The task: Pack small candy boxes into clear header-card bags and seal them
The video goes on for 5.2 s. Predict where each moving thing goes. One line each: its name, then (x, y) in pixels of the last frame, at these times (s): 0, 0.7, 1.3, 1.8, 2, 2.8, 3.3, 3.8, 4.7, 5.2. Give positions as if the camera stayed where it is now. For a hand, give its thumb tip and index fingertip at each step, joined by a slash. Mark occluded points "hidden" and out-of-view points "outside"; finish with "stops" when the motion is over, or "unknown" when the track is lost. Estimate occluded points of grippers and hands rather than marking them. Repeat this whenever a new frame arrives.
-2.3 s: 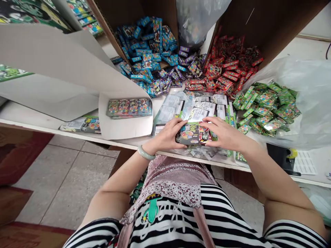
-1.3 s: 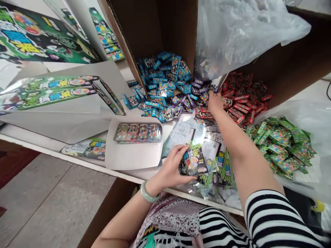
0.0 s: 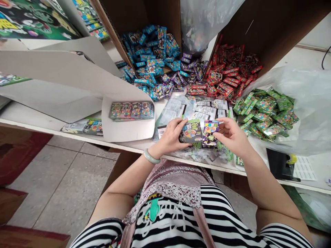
clear bag with black and green header card: (191, 132) (196, 137) (186, 129) (165, 133) (159, 131) (186, 130) (192, 133) (194, 140) (191, 151) (187, 159)
small blue candy box: hidden hidden hidden (140, 83) (156, 81) (212, 125) (223, 130) (211, 139) (194, 133) (190, 140)
left hand: (190, 144)/(188, 119) (194, 149)/(194, 124) (190, 144)/(184, 117) (168, 153)/(163, 119) (163, 150)/(160, 119) (190, 145)/(183, 117) (192, 147)/(190, 121) (193, 155)/(195, 127) (192, 145)/(183, 129) (184, 143)/(184, 137)
right hand: (212, 133)/(215, 122) (208, 136)/(207, 125) (197, 134)/(193, 134) (145, 86)/(138, 79) (156, 81)/(156, 80) (212, 120)/(210, 114) (222, 141)/(217, 123) (213, 147)/(203, 133) (201, 142)/(205, 133) (198, 144)/(199, 139)

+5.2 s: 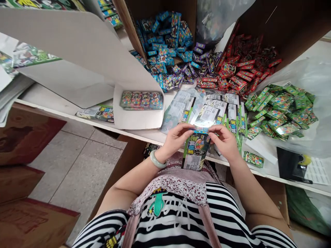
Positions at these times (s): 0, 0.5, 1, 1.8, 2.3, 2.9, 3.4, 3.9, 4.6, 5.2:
left hand: (195, 132)/(194, 126) (197, 132)/(194, 136) (196, 137)/(197, 138) (191, 131)/(191, 128) (190, 131)/(189, 128) (196, 131)/(191, 128) (194, 131)/(189, 128) (193, 130)/(190, 129) (202, 134)/(200, 135) (202, 131)/(197, 130)
right hand: (208, 134)/(210, 130) (204, 134)/(207, 137) (206, 137)/(206, 137) (271, 148)/(267, 145) (264, 141)/(264, 141) (265, 138)/(263, 137) (262, 137)/(260, 137) (259, 137)/(259, 138) (207, 133)/(208, 135) (201, 128)/(202, 129)

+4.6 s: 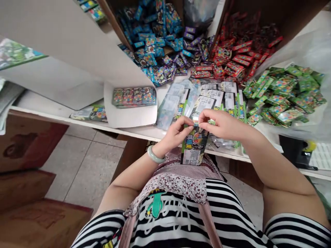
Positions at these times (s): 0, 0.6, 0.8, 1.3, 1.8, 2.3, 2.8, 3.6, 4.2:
clear bag with black and green header card: (194, 145) (191, 143) (191, 143) (131, 97) (130, 96) (131, 94) stops
clear bag with black and green header card: hidden hidden hidden (177, 109) (177, 109) (178, 114) (179, 112) (189, 119) (181, 111)
left hand: (194, 127)/(193, 128) (196, 124)/(190, 123) (195, 130)/(190, 122) (116, 105)/(118, 93) (151, 107)/(142, 91) (173, 129)/(174, 120) (162, 119)/(167, 118) (177, 117)/(184, 111) (173, 112)/(176, 102)
right hand: (199, 125)/(201, 127) (195, 120)/(196, 121) (190, 123)/(193, 118) (187, 114)/(191, 114) (182, 105)/(181, 106) (174, 108)/(174, 100) (195, 92)/(199, 79) (191, 117)/(192, 114) (201, 104)/(203, 89)

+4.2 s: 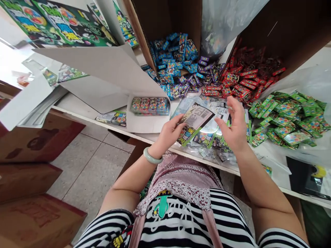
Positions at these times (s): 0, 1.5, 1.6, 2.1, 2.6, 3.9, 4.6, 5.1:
clear bag with black and green header card: (193, 123) (201, 149) (202, 149) (198, 148) (190, 149) (197, 147) (203, 150) (203, 150)
left hand: (185, 122)/(189, 115) (194, 131)/(193, 134) (195, 130)/(195, 128) (200, 132)/(196, 131) (194, 132)/(192, 134) (194, 135)/(190, 133) stops
right hand: (211, 118)/(213, 106) (210, 135)/(210, 138) (210, 133)/(211, 131) (204, 134)/(206, 132) (204, 136)/(203, 138) (223, 142)/(223, 132) (265, 152)/(266, 148) (295, 147)/(293, 147)

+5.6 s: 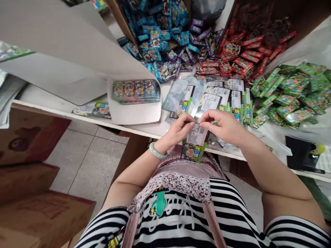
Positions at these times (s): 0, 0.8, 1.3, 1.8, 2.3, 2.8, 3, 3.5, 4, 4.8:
clear bag with black and green header card: (195, 143) (194, 140) (183, 118) (196, 114) (196, 118) (191, 117) (190, 116) (195, 112) (201, 118) (201, 126)
small green candy box: hidden hidden (272, 97) (269, 105) (246, 115) (231, 112) (232, 109) (235, 114) (226, 122) (225, 127)
left hand: (195, 123)/(194, 124) (197, 125)/(195, 119) (170, 105)/(163, 102) (184, 115)/(174, 105) (184, 126)/(180, 109) (190, 126)/(197, 107) (185, 124)/(194, 108) (190, 123)/(195, 101) (196, 130)/(202, 105) (195, 138)/(204, 114)
right hand: (201, 123)/(201, 125) (196, 120)/(198, 116) (261, 96)/(263, 91) (281, 104)/(280, 100) (255, 105)/(251, 101) (241, 107)/(237, 98) (241, 109)/(244, 107) (230, 125)/(235, 105) (227, 133)/(221, 114) (227, 136)/(216, 119)

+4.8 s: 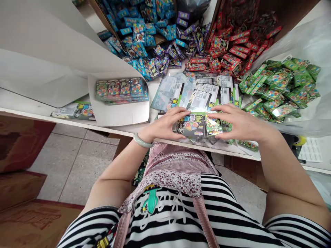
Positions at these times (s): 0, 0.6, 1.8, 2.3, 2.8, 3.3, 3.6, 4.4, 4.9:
clear bag with black and green header card: (190, 125) (190, 121) (179, 111) (180, 113) (182, 114) (186, 122) (184, 119) (186, 116) (173, 111)
small green candy box: (214, 125) (215, 118) hidden hidden hidden hidden hidden hidden hidden
small red candy box: hidden hidden hidden (213, 105) (214, 111) (207, 119) (207, 113) hidden hidden
left hand: (185, 137)/(193, 113) (185, 136)/(191, 111) (178, 124)/(176, 97) (180, 126)/(177, 100) (182, 128)/(180, 101) (181, 136)/(185, 110) (181, 133)/(183, 107) (186, 133)/(183, 105) (174, 132)/(167, 99)
right hand: (215, 134)/(205, 118) (213, 128)/(208, 107) unknown

